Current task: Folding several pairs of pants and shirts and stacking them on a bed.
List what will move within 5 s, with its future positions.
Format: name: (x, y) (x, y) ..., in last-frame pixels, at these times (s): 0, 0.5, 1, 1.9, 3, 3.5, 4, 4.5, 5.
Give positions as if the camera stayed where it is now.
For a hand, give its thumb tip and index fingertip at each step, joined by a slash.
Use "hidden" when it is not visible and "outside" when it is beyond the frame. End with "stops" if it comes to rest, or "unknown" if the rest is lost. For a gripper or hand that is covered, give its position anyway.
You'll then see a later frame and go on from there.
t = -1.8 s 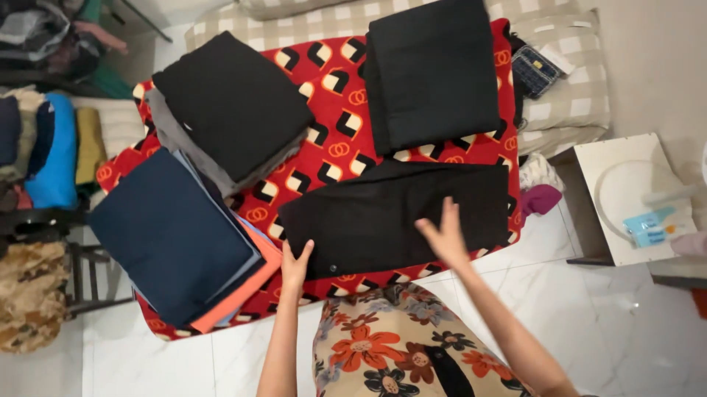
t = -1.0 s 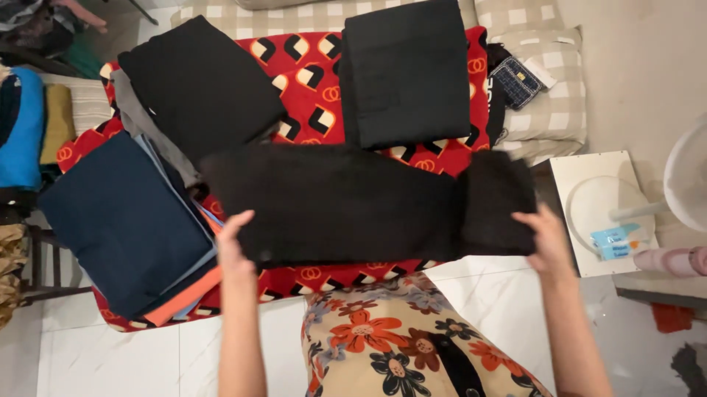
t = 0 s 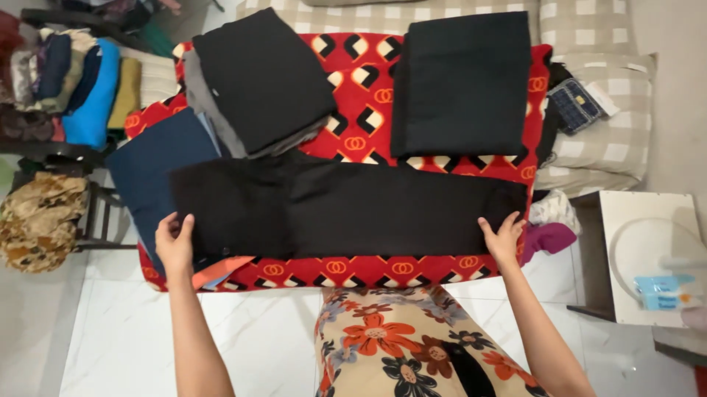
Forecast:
black pants: (348, 210) (350, 208) (338, 202) (277, 195) (366, 194) (406, 198) (410, 198) (421, 187) (440, 191)
left hand: (190, 215)/(176, 211) (191, 214)/(182, 223) (188, 217)/(181, 224) (186, 208)/(186, 206) (269, 196)/(268, 187) (345, 218)/(318, 203) (350, 210)/(333, 206) (532, 193)/(531, 176) (553, 214)/(544, 196)
right hand: (478, 218)/(521, 209) (506, 221)/(525, 210) (503, 206)/(496, 216) (201, 244)/(202, 214) (485, 183)/(484, 182) (497, 193)/(507, 192) (503, 184)/(510, 191) (514, 249)/(507, 256) (572, 209)/(578, 194)

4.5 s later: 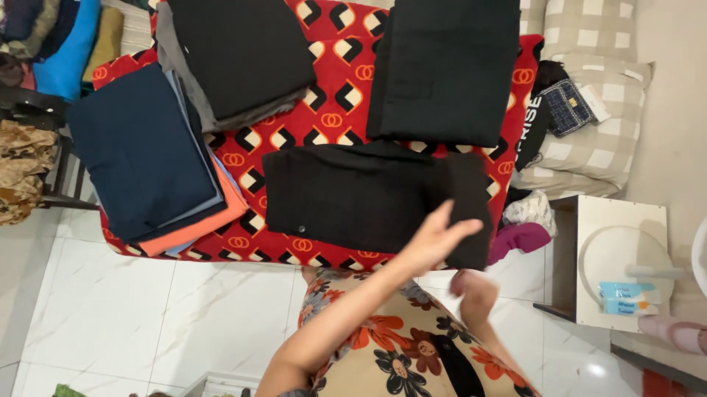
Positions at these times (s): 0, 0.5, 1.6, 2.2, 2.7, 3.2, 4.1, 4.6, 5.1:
black pants: (376, 202) (400, 201) (376, 195) (382, 195) (387, 203) (390, 208) (329, 190) (341, 195) (350, 189)
left hand: (477, 224)/(480, 204) (500, 241)/(496, 220) (390, 215)/(382, 189) (287, 206)/(267, 195) (284, 194)/(267, 192) (271, 171)/(268, 154) (359, 202)/(339, 188) (436, 257)/(422, 252) (486, 279)/(468, 268)
right hand: (462, 270)/(455, 276) (527, 228)/(536, 213) (446, 242)/(449, 232) (492, 241)/(491, 242) (492, 210)/(504, 206) (501, 220)/(500, 212) (438, 220)/(447, 207) (497, 235)/(492, 226) (481, 263)/(462, 254)

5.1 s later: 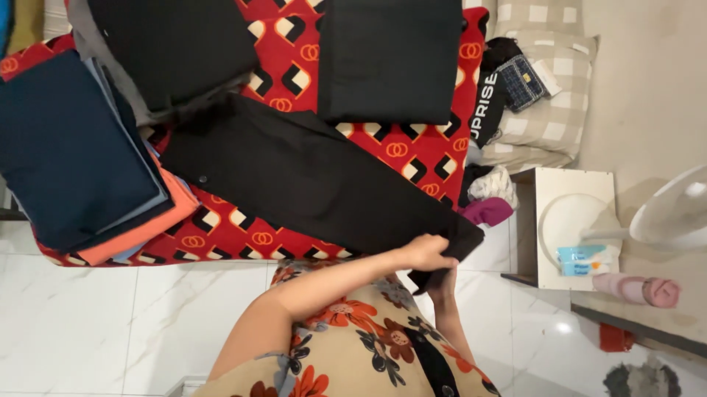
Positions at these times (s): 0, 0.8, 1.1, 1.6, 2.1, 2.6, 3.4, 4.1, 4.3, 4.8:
black pants: (320, 182) (313, 180) (314, 177) (301, 171) (305, 178) (313, 191) (275, 201) (263, 197) (270, 197) (271, 216)
left hand: (458, 264)/(441, 255) (431, 237)/(420, 231) (372, 192)/(357, 190) (240, 135)/(234, 128) (232, 139)/(219, 130) (246, 156)/(235, 152) (212, 208)/(250, 197) (239, 226)/(249, 233) (255, 226)/(262, 232) (235, 202)/(236, 190)
right hand: (453, 249)/(435, 242) (460, 241)/(436, 235) (448, 237)/(432, 235) (422, 236)/(417, 231) (386, 220)/(390, 219) (401, 220)/(405, 208) (254, 206)/(266, 167) (265, 168)/(275, 140) (261, 169)/(277, 146) (297, 195)/(310, 185)

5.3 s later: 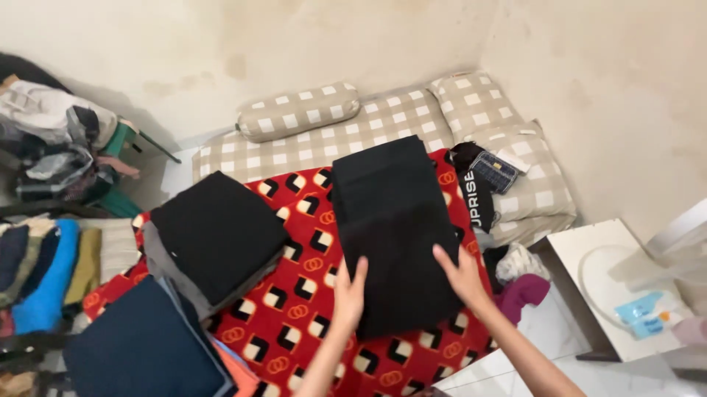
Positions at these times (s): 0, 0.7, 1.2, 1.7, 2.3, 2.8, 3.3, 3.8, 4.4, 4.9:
black pants: (403, 268) (405, 183) (403, 185) (404, 181) (401, 174) (385, 193) stops
stack of folded navy and blue clothes: (144, 347) (144, 347) (144, 347) (144, 347) (144, 347) (144, 347) (144, 347) (154, 343) outside (301, 362)
left hand: (363, 259)/(358, 243) (367, 184)/(356, 180) (370, 200)/(347, 195) (375, 211)/(350, 215) (390, 214)/(347, 210) (350, 304)/(349, 303) outside outside outside (246, 366)/(274, 337)
right hand: (436, 249)/(441, 237) (426, 177)/(436, 160) (424, 179)/(441, 161) (423, 177)/(435, 166) (419, 171)/(431, 159) (427, 189)/(427, 187) (343, 293)/(339, 290) (219, 338)/(230, 323) (171, 370)/(178, 361) (381, 349)/(381, 297)

